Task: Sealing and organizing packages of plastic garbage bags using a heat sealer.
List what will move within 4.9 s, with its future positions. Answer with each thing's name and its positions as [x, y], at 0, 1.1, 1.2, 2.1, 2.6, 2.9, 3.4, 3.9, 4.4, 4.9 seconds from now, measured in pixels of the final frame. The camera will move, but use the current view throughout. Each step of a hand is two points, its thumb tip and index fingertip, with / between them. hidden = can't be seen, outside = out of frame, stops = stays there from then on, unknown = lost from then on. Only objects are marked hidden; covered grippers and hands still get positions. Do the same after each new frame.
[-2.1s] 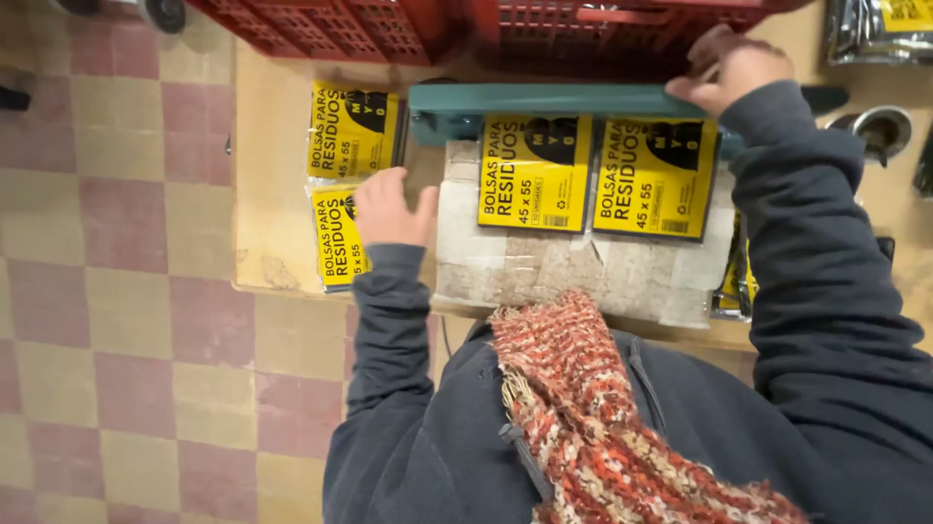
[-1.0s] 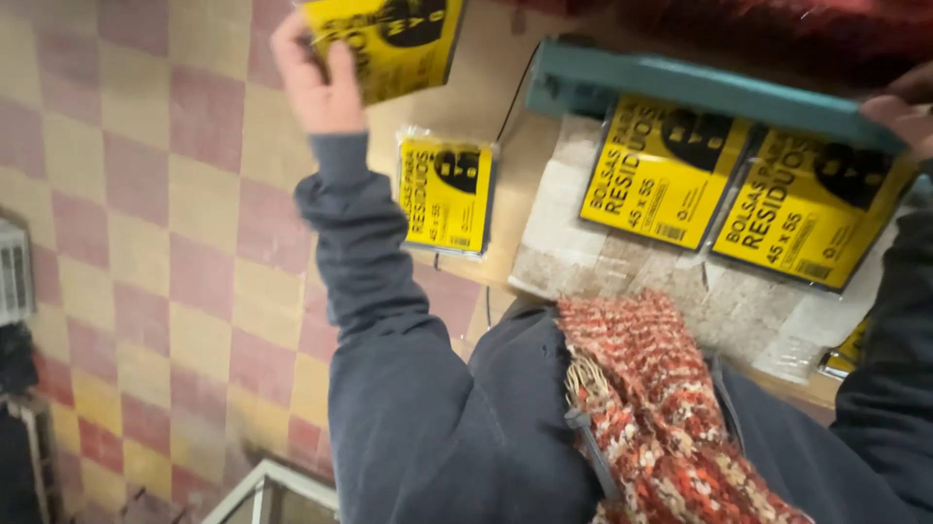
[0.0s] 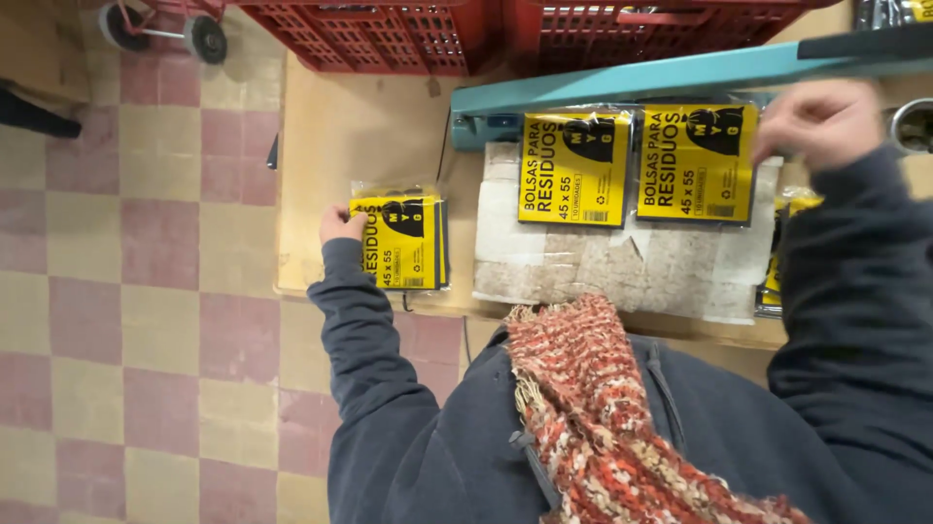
teal heat sealer: [671, 79] [671, 79] [671, 79] [671, 79] [671, 79] [671, 79] [671, 79] [671, 79] [671, 79] [637, 99]
yellow garbage bag pack: [697, 163] [621, 147] [619, 144] [865, 217] stops
yellow garbage bag pack: [398, 240] [560, 249] [554, 249] [595, 213] [533, 194] [534, 171] [542, 167] [544, 165] [539, 168] [539, 171]
yellow garbage bag pack: hidden hidden hidden hidden [664, 181] [686, 167] [682, 167] stops
left hand: [363, 211]/[352, 211] [551, 190]/[557, 161] [548, 192]/[560, 162] [552, 164]/[559, 152] [495, 128]/[491, 128] [482, 129]/[472, 122] [567, 202]/[543, 151] [580, 208]/[552, 153] [629, 237]/[640, 190] [631, 242]/[640, 194]
right hand: [755, 124]/[760, 134] [642, 141]/[645, 138] [632, 144]/[642, 141] [657, 203]/[643, 181] [721, 125]/[717, 122] [755, 111]/[757, 105] [748, 132]/[771, 99] [743, 119]/[746, 118] [749, 121]/[761, 116] [703, 78]/[724, 57]

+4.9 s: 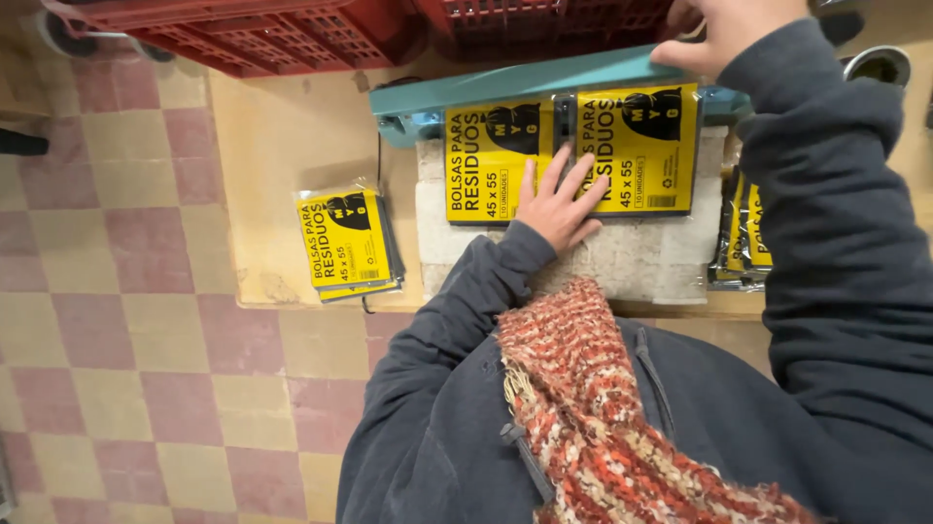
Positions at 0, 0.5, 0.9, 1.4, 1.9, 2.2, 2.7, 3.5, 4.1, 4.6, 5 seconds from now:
teal heat sealer: [590, 80] [587, 89] [593, 98] [601, 93] [614, 82] [615, 84] [529, 99] stops
yellow garbage bag pack: [500, 160] [504, 166] [526, 176] [526, 176] [536, 160] [534, 159] [549, 167] hidden hidden hidden hidden
yellow garbage bag pack: [634, 150] [641, 161] [657, 166] [657, 166] [657, 166] [657, 166] [663, 143] [616, 202] hidden hidden hidden
yellow garbage bag pack: [344, 237] [344, 237] [348, 242] [366, 234] [366, 234] [366, 234] [366, 234] [366, 234] [253, 246] [306, 239] [343, 229]
left hand: [598, 227]/[603, 179] [602, 237]/[606, 189] [381, 208]/[357, 201] [471, 173]/[444, 162] [526, 166]/[478, 144] [523, 168]/[477, 144] [516, 177]/[502, 167] [576, 210]/[570, 170] [290, 241]/[284, 238] [288, 233]/[254, 237] [310, 229]/[294, 215]
right hand: [656, 53]/[677, 28] [659, 74]/[677, 56] [706, 85]/[721, 68] [695, 79]/[712, 61] [694, 67]/[711, 53] [762, 27]/[763, 37] [685, 135]/[735, 118] [644, 204]/[675, 166] unknown

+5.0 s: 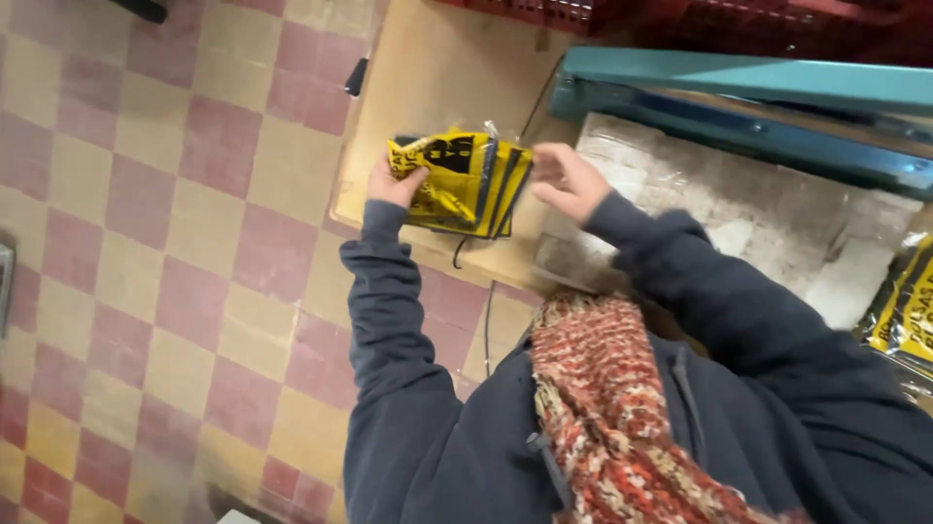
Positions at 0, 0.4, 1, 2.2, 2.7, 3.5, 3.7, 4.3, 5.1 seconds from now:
yellow garbage bag pack: [445, 178] [486, 184] [606, 221] [595, 153] [596, 151] [610, 156] [613, 156] [617, 166] [612, 168]
yellow garbage bag pack: hidden hidden [749, 232] [732, 172] [771, 165] [777, 173] [781, 175] [786, 172] [772, 161]
left hand: [424, 167]/[412, 149] [460, 177]/[452, 159] [580, 175]/[577, 178] [591, 123]/[577, 110] [647, 183]/[625, 112] [639, 183]/[607, 94] [641, 185]/[605, 94] [601, 121]/[573, 103] [569, 118]/[564, 113]
right hand: [541, 187]/[541, 151] [566, 174]/[564, 161] [846, 201]/[843, 209] [827, 124]/[841, 119] [693, 114]/[699, 90] [672, 100]/[689, 89] [678, 104]/[689, 102] [647, 152]/[686, 106] [688, 134]/[684, 133]

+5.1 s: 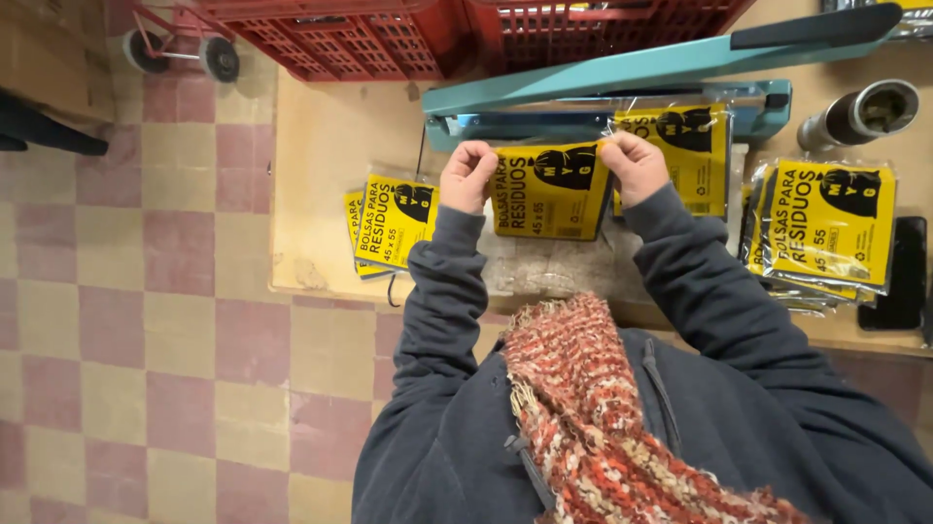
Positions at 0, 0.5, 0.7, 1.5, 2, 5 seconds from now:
yellow garbage bag pack: [550, 191] [543, 196] [542, 184] [539, 177] [542, 172] [574, 179]
yellow garbage bag pack: [674, 157] [674, 157] [674, 157] [666, 166] [668, 167] [709, 178]
left hand: [492, 156]/[486, 153] [487, 143]/[477, 150] [491, 133]/[479, 145] [517, 158]/[493, 148] [611, 231]/[599, 165] [354, 188]/[349, 190]
right hand: [601, 149]/[598, 149] [599, 137]/[599, 140] [596, 126]/[603, 124] [608, 184]/[622, 150] [618, 198]/[638, 144] unknown

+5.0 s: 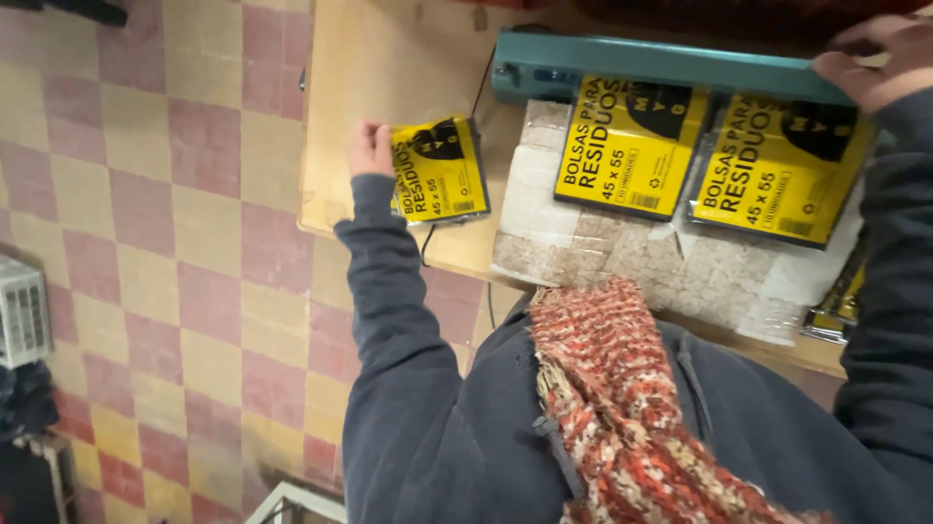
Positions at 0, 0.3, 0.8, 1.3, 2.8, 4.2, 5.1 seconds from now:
teal heat sealer: hidden [736, 74] [793, 44] stops
yellow garbage bag pack: [630, 146] [630, 146] [651, 120] [662, 112] hidden hidden hidden
yellow garbage bag pack: [780, 169] [780, 169] [780, 169] [780, 129] outside hidden hidden
yellow garbage bag pack: [436, 170] [434, 190] [596, 215] [614, 203] [575, 182] [621, 150] [624, 135]
yellow garbage bag pack: hidden hidden hidden hidden hidden [783, 157] [771, 140]
left hand: [386, 126]/[381, 127] [356, 137]/[356, 138] [593, 127]/[572, 98] [616, 113]/[597, 104] [550, 101]/[547, 95] [632, 180]/[613, 125] [622, 132]/[590, 73]

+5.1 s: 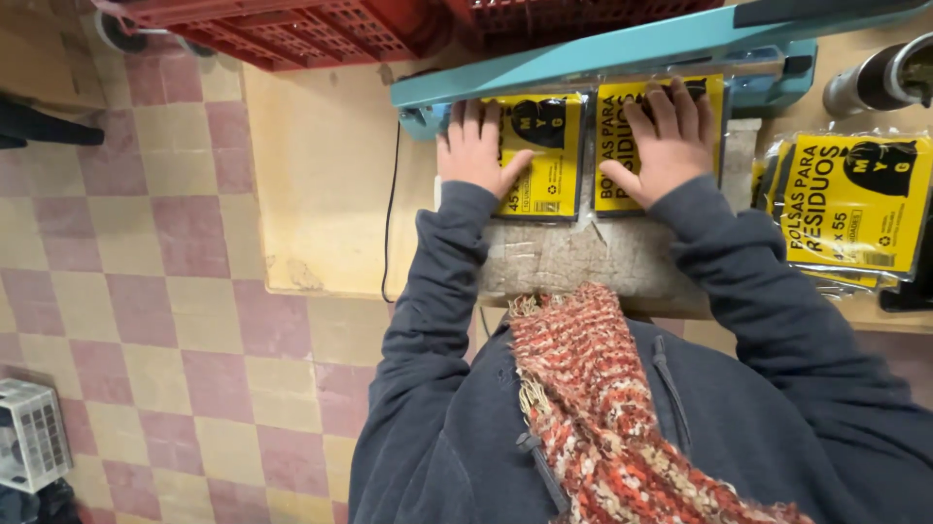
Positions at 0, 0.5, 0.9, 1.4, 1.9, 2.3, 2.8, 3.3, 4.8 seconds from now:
teal heat sealer: [627, 61] [627, 61] [627, 61] [593, 66] [602, 81] [595, 92] [595, 93] [622, 67] [662, 89]
yellow garbage bag pack: [531, 156] [524, 149] [518, 146] [516, 146] [549, 161] [549, 161] [549, 161] [549, 161] [661, 188]
yellow garbage bag pack: [657, 143] [656, 142] [643, 138] [649, 137] [669, 161] [669, 161] [669, 161] [669, 161] [790, 236]
stack of yellow bag packs: hidden hidden hidden hidden outside outside outside [368, 95] [436, 192]
left hand: [529, 153]/[489, 104] [589, 194]/[560, 124] [615, 216]/[617, 145] [611, 211]/[623, 157] outside outside outside [249, 115]/[238, 77] [628, 193]/[621, 186]
right hand: [605, 165]/[632, 107] [595, 149]/[621, 88] [659, 75]/[664, 70] [678, 28]/[695, 21] [684, 52]/[690, 47] [657, 51]/[676, 41] [652, 52]/[675, 48] [721, 39]/[736, 25] [781, 214]/[794, 185]

